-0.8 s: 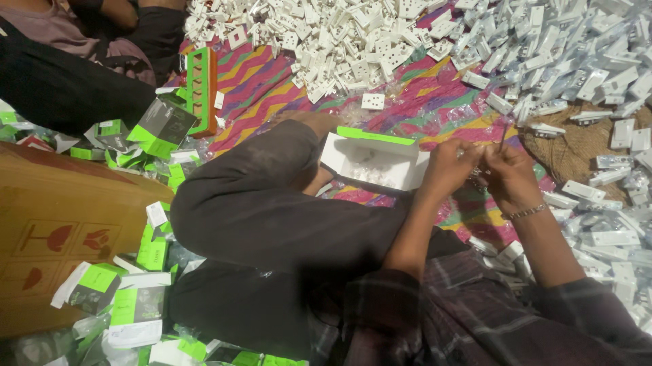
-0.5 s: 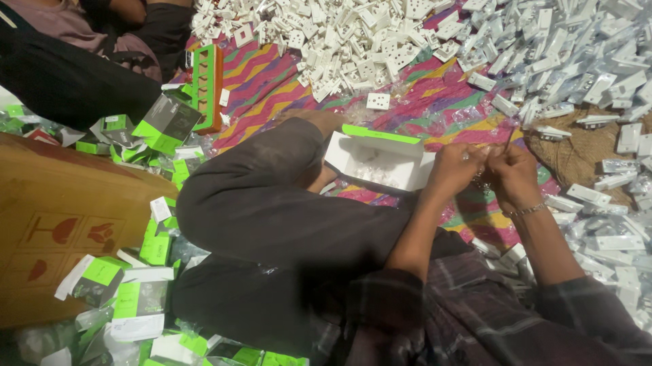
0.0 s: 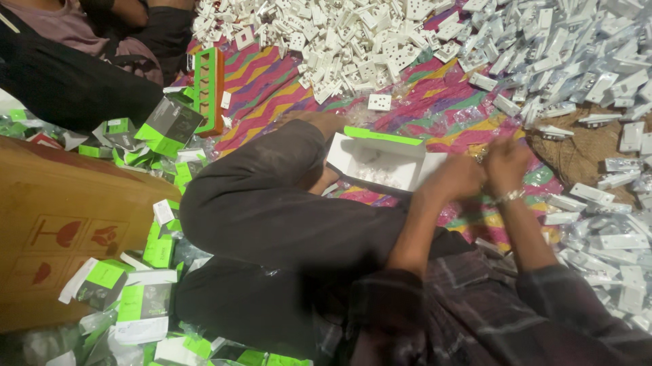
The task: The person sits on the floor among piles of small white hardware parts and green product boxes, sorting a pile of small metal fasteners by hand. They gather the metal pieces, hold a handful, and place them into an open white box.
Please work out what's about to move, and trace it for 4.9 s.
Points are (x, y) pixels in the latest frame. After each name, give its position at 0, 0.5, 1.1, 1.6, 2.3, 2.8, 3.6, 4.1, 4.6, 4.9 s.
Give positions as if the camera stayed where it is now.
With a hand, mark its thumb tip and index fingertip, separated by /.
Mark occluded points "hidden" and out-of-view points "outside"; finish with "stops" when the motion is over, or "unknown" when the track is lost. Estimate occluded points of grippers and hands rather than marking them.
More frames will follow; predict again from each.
thin dark screwdriver: (508, 142) (505, 155) hidden hidden hidden hidden (521, 155) (515, 156) (528, 157) (539, 152)
handful of small metal screws: (479, 160) (476, 158) (486, 159) (484, 172) (474, 163) (473, 163) (492, 163) (492, 161) (488, 162) (494, 166)
left hand: (489, 183)/(478, 185) (476, 150)/(467, 156) (489, 160)/(485, 167) (482, 162)/(478, 178) (484, 157)/(477, 167) (482, 161)/(474, 168) (499, 172)/(484, 175) (499, 163)/(476, 172) (486, 160)/(485, 162) (488, 163)/(490, 164)
right hand: (509, 121)/(504, 131) (480, 158)/(484, 161) (487, 169)/(490, 163) (488, 172)/(490, 162) (502, 153)/(506, 152) (495, 152)/(499, 147) (498, 165)/(498, 172) (493, 163)/(492, 168) (496, 167)/(493, 161) (504, 167)/(500, 160)

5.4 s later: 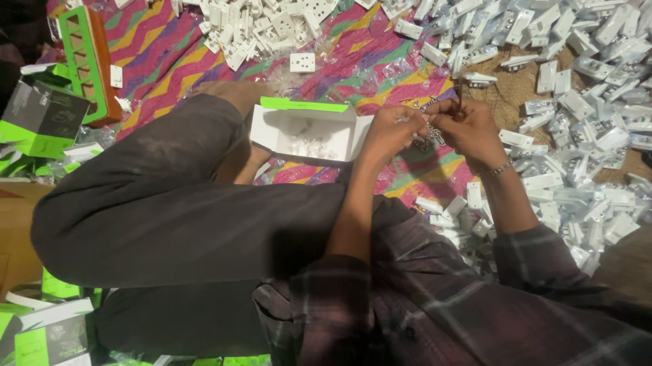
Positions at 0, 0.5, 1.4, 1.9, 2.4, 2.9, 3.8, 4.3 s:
thin dark screwdriver: (461, 99) (468, 102) (460, 101) (466, 103) (468, 103) (467, 106) (469, 87) (441, 101)
handful of small metal screws: (424, 120) (423, 118) (412, 115) (415, 113) (414, 113) (415, 115) (403, 113) (408, 111)
left hand: (424, 121)/(424, 124) (424, 116)/(426, 121) (416, 110)/(416, 114) (417, 112)/(418, 116) (418, 113)/(419, 118) (418, 116)/(419, 119) (395, 81)/(410, 102) (396, 91)/(409, 101)
right hand: (434, 118)/(429, 115) (432, 117)/(430, 112) (437, 114)/(441, 113) (443, 120)/(443, 116) (443, 122)/(445, 121) (448, 116)/(447, 116) (443, 99)/(444, 110) (417, 123)/(419, 118)

